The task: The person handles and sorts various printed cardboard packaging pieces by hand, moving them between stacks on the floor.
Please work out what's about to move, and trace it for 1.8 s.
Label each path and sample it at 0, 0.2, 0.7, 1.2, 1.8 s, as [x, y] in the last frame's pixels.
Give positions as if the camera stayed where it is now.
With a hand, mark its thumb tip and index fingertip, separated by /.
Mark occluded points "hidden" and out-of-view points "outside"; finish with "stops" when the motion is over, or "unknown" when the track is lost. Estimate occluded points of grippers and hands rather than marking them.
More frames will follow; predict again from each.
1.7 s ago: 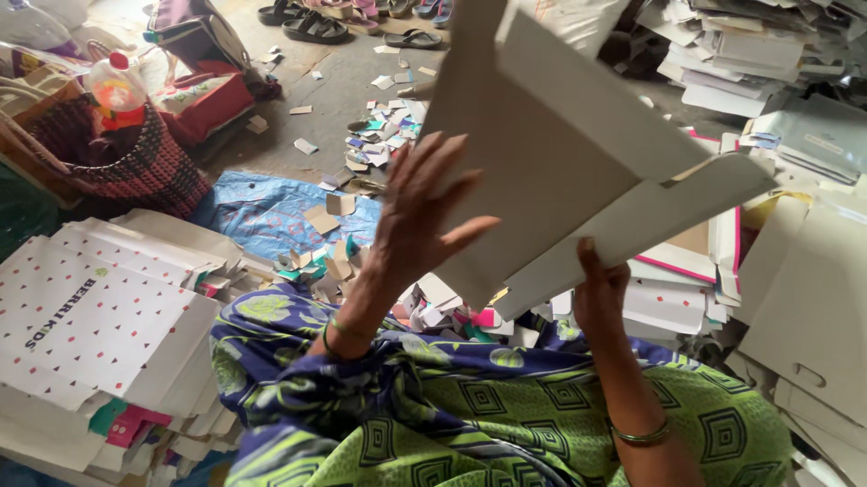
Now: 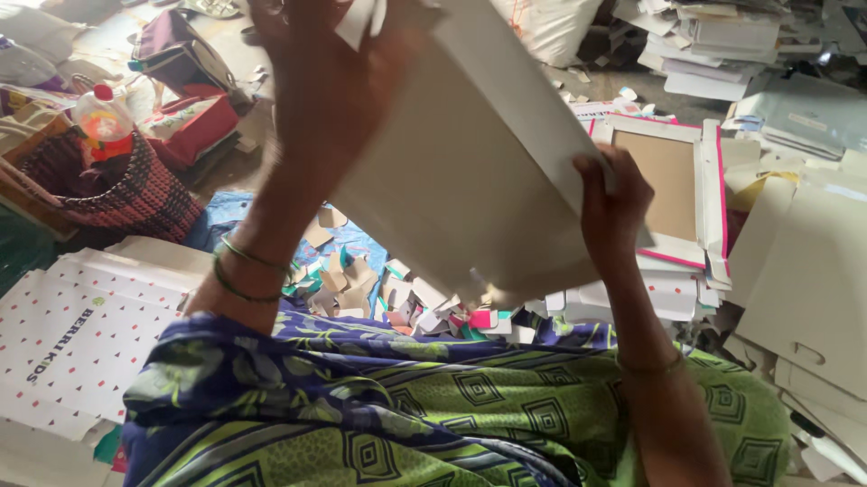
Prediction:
grey die-cut cardboard box blank: [467, 156] [392, 165] [475, 110] [508, 179] [488, 188]
left hand: [427, 40]/outside [480, 124]/[491, 94] [364, 113]/[349, 112] [386, 187]/[398, 178] [388, 184]/[337, 161]
right hand: [583, 164]/[585, 164] [530, 130]/[536, 128] [591, 191]/[652, 149] [589, 220]/[589, 204] [611, 225]/[580, 212]

